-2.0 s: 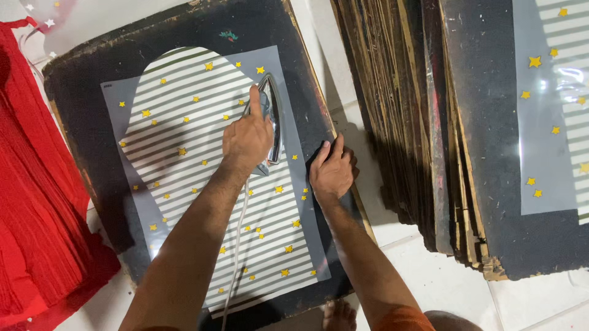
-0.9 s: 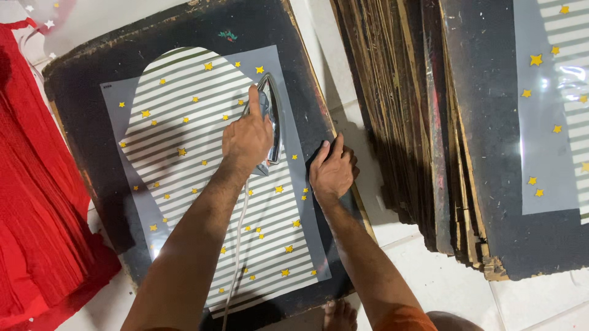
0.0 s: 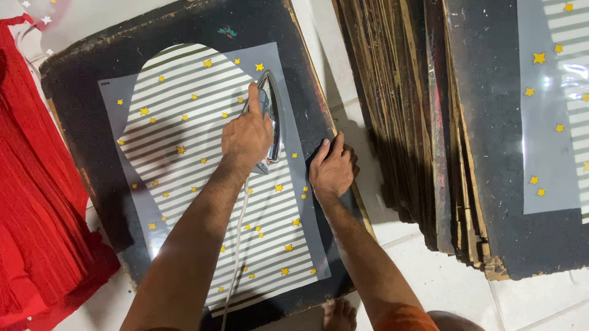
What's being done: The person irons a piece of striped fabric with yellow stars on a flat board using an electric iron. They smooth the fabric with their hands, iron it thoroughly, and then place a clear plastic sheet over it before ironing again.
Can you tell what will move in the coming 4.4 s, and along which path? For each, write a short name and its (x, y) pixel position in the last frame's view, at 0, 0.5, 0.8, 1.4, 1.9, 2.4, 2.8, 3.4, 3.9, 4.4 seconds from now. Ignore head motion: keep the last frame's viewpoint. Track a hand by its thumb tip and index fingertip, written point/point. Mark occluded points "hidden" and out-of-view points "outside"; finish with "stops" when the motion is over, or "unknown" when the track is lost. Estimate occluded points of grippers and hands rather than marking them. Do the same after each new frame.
chrome electric iron: (264, 122) (245, 124) (237, 127) (252, 124) (249, 163) (262, 137) (262, 128) (269, 189) (268, 190) (281, 251)
left hand: (265, 119)/(252, 89) (254, 126)/(249, 93) (253, 130)/(248, 98) (263, 124)/(254, 94) (254, 167)/(236, 139) (268, 138)/(251, 112) (267, 127)/(250, 98) (276, 197)/(259, 169) (274, 197)/(257, 169) (289, 268)/(277, 238)

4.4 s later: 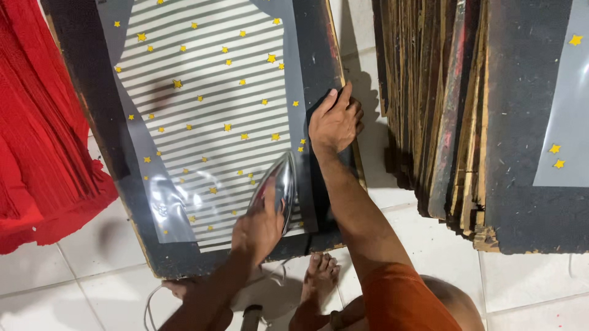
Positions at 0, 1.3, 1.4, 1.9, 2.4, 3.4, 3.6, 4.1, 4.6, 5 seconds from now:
chrome electric iron: (274, 195) (267, 212) (273, 215) (283, 213) (290, 221) (294, 236) (281, 274) (295, 260) (290, 269) (279, 217)
left hand: (280, 212)/(271, 182) (209, 246)/(183, 228) (210, 247)/(183, 227) (213, 248)/(185, 225) (218, 243)/(186, 220) (218, 244)/(184, 209) (217, 245)/(183, 210) (217, 249)/(181, 212) (218, 244)/(184, 210) (218, 243)/(183, 209)
right hand: (334, 97)/(350, 90) (263, 225)/(268, 197) (279, 225)/(280, 200) (277, 215)/(285, 195) (266, 228)/(269, 210) (285, 241)/(297, 223) (272, 269)/(292, 260) (290, 263)/(304, 249) (280, 276)/(292, 254) (274, 219)/(279, 202)

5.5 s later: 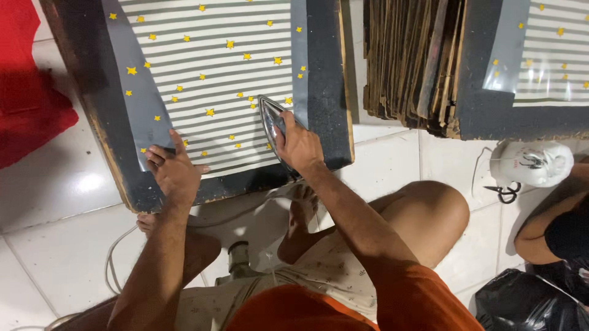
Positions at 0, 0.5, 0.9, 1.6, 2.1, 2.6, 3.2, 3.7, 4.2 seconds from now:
chrome electric iron: (279, 133) (288, 122) (287, 119) (250, 113) (250, 114) (215, 123) (199, 124) (176, 119) (177, 118)
left hand: (211, 172)/(172, 135) (212, 173)/(173, 138) (216, 173)/(174, 137) (147, 163)/(111, 162) (148, 163)/(112, 163) (132, 166)/(109, 163) (120, 165)/(119, 170) (117, 164)/(116, 169) (112, 166)/(116, 169)
right hand: (277, 135)/(283, 122) (289, 117)/(298, 110) (290, 114)/(297, 108) (250, 115)/(254, 101) (250, 115)/(256, 103) (212, 126)/(218, 113) (195, 125)/(201, 112) (176, 118)/(184, 106) (175, 117)/(182, 106)

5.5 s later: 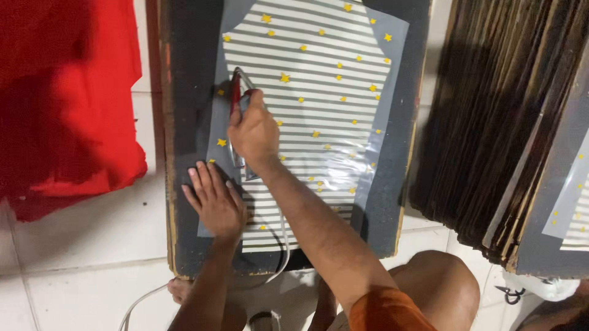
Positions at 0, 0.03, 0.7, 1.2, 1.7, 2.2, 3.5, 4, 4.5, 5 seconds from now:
chrome electric iron: (245, 124) (245, 124) (286, 133) (284, 148) (315, 140) (325, 144) (296, 76) (283, 49) (253, 68) (279, 65)
left hand: (228, 185)/(212, 167) (228, 186)/(212, 167) (229, 184)/(212, 167) (240, 189)/(227, 167) (257, 189)/(243, 167) (282, 179)/(255, 154) (266, 171)/(252, 145) (265, 172)/(252, 147) (262, 171)/(248, 147) (259, 172)/(252, 149)
right hand: (238, 113)/(249, 105) (238, 113)/(249, 106) (279, 131)/(288, 117) (279, 144)/(287, 134) (307, 144)/(315, 131) (321, 145)/(329, 135) (291, 63)/(305, 54) (276, 30)/(293, 27) (241, 58)/(253, 47) (285, 55)/(291, 39)

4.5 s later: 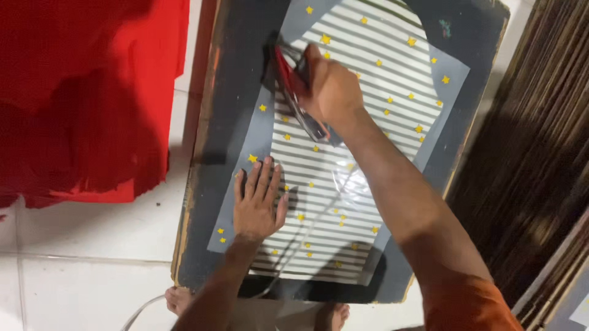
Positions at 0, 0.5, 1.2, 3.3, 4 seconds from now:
chrome electric iron: (303, 90) (330, 90) (381, 81) (293, 233) outside
left hand: (288, 198)/(279, 171) (285, 198)/(282, 173) (285, 196)/(284, 171) (291, 241)/(299, 263) outside
right hand: (293, 77)/(308, 68) (340, 83)/(348, 66) (388, 65)/(412, 55) unknown

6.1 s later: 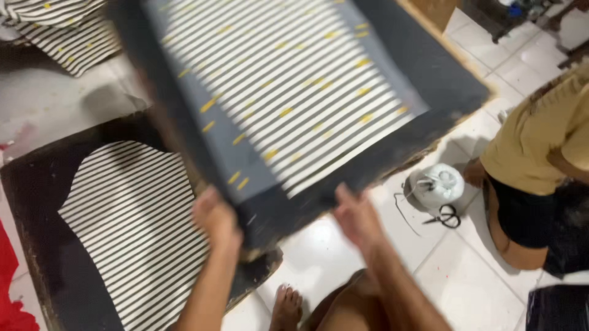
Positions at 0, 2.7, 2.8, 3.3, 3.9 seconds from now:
black board with striped fabric and star transfer sheet: (281, 78) (272, 123) stops
right hand: (342, 188)/(349, 177) (336, 237)/(325, 218) (268, 284)/(266, 250) (81, 299)/(17, 285) (166, 185)/(105, 168)

